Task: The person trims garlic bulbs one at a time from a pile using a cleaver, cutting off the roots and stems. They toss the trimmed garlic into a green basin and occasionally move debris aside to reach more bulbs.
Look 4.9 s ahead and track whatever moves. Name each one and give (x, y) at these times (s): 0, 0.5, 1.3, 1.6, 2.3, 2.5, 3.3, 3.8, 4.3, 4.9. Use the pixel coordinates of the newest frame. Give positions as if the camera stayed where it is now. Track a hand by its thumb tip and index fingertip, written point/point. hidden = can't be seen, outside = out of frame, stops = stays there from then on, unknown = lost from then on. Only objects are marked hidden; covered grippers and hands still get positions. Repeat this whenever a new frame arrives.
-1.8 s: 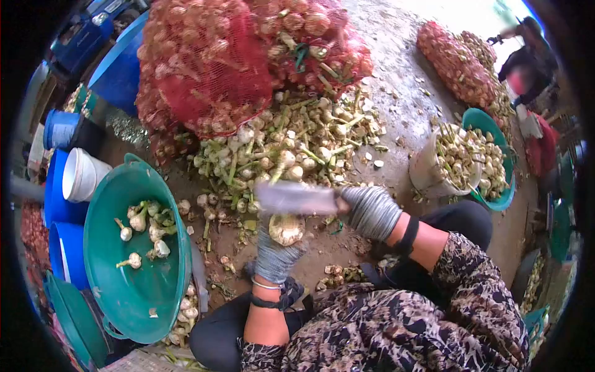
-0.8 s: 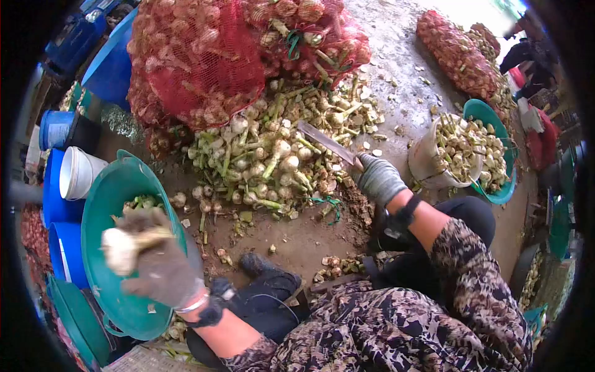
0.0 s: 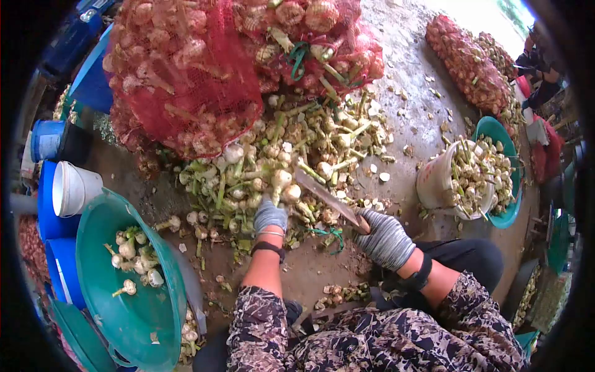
steel cleaver: (327, 197) (347, 174) (292, 312) (301, 286) (288, 296) (324, 226) (284, 299) (357, 198) (340, 193) (298, 279)
garlic bulb: (282, 179) (337, 239) (290, 254) (292, 253) (282, 246) (283, 265) (283, 228) (91, 295) (126, 313) (126, 313)
garlic bulb: (292, 193) (292, 193) (292, 193) (292, 193) (292, 193) (292, 193) (292, 193) (292, 193) (299, 193) (285, 239)
left hand: (281, 204)/(267, 193) (343, 265)/(334, 232) (303, 282)/(295, 266) (313, 279)/(309, 264) (302, 272)/(289, 254) (310, 289)/(271, 268) (309, 275)/(303, 258) (145, 319)/(154, 272) (308, 196)/(283, 196) (296, 256)/(286, 236)
right hand: (353, 232)/(357, 217) (348, 217)/(347, 212) (344, 297)/(343, 290) (347, 273)/(346, 268) (337, 291)/(335, 283) (352, 239)/(351, 234) (329, 308)/(327, 284) (357, 219)/(363, 218) (359, 228)/(361, 219) (353, 273)/(351, 264)

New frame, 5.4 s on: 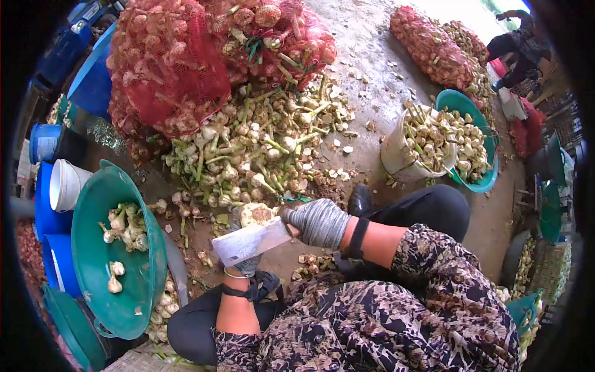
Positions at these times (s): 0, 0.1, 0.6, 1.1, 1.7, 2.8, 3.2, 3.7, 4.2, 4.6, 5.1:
steel cleaver: (253, 241) (257, 241) (274, 186) (246, 244) (289, 176) (279, 177) (288, 112) (299, 139) (298, 100) (302, 112) (275, 147)
garlic bulb: (257, 215) (257, 216) (255, 224) (253, 212) (258, 229) (180, 235) (130, 245) stops
garlic bulb: hidden hidden hidden hidden hidden hidden hidden hidden (364, 143) (422, 154) (422, 154)
left hand: (264, 235)/(258, 218) (265, 238)/(263, 225) (270, 232)/(261, 210) (255, 222)/(246, 203) (278, 237)/(270, 211) (166, 238)/(170, 217) (197, 169)/(202, 163) (239, 170)/(222, 160) (366, 139)/(364, 131) (328, 150)/(325, 147) (265, 201)/(270, 201)
right hand: (298, 227)/(293, 221) (299, 222)/(295, 217) (313, 194)/(314, 187) (294, 228)/(288, 221) (316, 183)/(315, 176) (307, 189)/(312, 185) (291, 159)/(298, 162) (300, 166)/(304, 164) (324, 161)/(323, 146) (334, 174)/(331, 154) (309, 193)/(309, 183)

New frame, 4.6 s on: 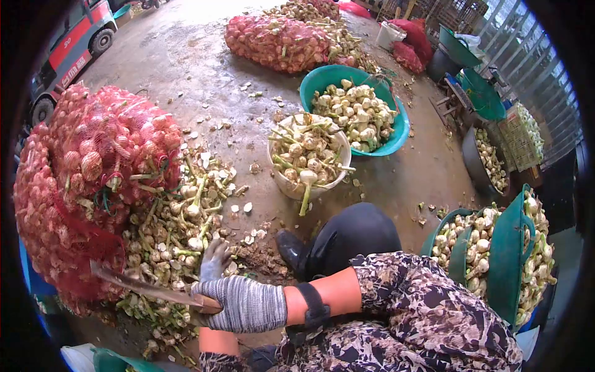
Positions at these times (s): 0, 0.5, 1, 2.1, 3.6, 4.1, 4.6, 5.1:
steel cleaver: (149, 289) (166, 302) hidden (193, 303) (170, 307) (197, 328) (191, 297) (182, 300)
garlic bulb: hidden hidden (237, 292) (179, 342) (205, 334) (166, 336) hidden hidden
left hand: (218, 245)/(217, 238) (216, 297)/(220, 292) (227, 281)/(228, 277) (183, 348)/(178, 328) (211, 333)/(182, 326) (178, 351)/(171, 343) (184, 323)/(189, 316) (197, 314)/(196, 312)
right hand: (206, 319)/(196, 297) (213, 321)/(210, 309) (282, 207)/(289, 205) (222, 328)/(219, 317) (193, 338)/(204, 330) (218, 319)/(214, 309) (209, 309)/(210, 301) (209, 310)/(206, 297)

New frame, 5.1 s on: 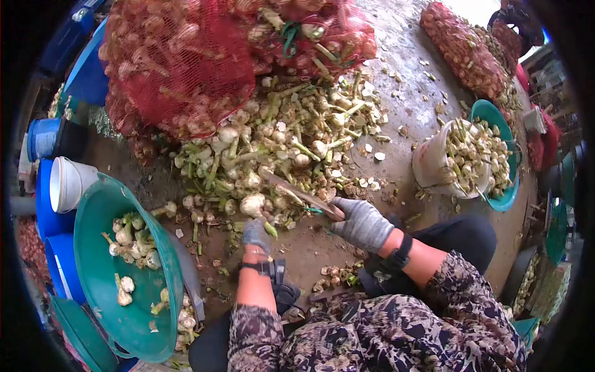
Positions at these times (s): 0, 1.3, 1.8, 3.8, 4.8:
steel cleaver: (297, 193) (301, 203) (285, 258) (347, 182) (324, 194)
garlic bulb: (253, 205) (310, 263) (292, 228) hidden hidden
garlic bulb: hidden hidden hidden (314, 265) (186, 276)
left hand: (263, 214)/(263, 211) (326, 258)/(291, 229) (297, 244)/(301, 233) (341, 274)/(315, 248) (177, 279)/(175, 253)
right hand: (327, 223)/(330, 208) (319, 243)/(323, 244) (329, 266)/(328, 243) (375, 197)/(378, 197) (351, 219)/(356, 212)

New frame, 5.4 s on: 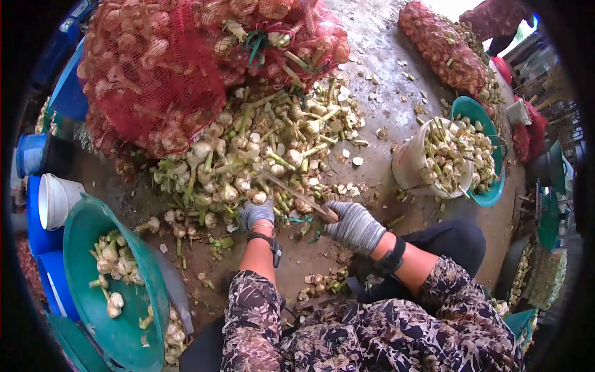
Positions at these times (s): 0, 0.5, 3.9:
steel cleaver: (296, 194) (277, 207) (267, 241)
garlic bulb: (259, 197) (262, 215) hidden
left hand: (269, 196)/(248, 199) (273, 214)/(264, 199) (279, 228)/(276, 215)
right hand: (323, 224)/(324, 214) (317, 224)/(318, 214) (313, 242)/(311, 233)

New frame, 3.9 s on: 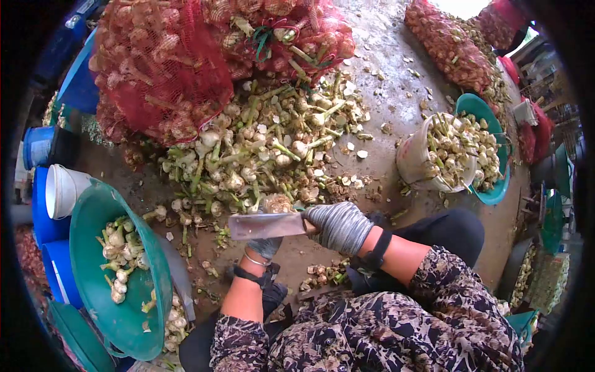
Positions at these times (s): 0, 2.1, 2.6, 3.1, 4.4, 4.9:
steel cleaver: (270, 225) (292, 185) (260, 236) (291, 199) (275, 213) (291, 194)
garlic bulb: (276, 205) (274, 230) (265, 212) (150, 275) (128, 290) (128, 290)
garlic bulb: hidden hidden hidden hidden (260, 200) (281, 238)
left hand: (283, 216)/(281, 203) (295, 246)/(273, 228) (286, 241)/(293, 226) (137, 300)/(135, 271) (279, 215)/(277, 205) (295, 236)/(280, 218)
right hand: (314, 228)/(313, 218) (314, 220)/(318, 217) (293, 259)/(288, 230) (320, 219)/(326, 212) (317, 222)/(317, 213) (295, 229)/(304, 218)

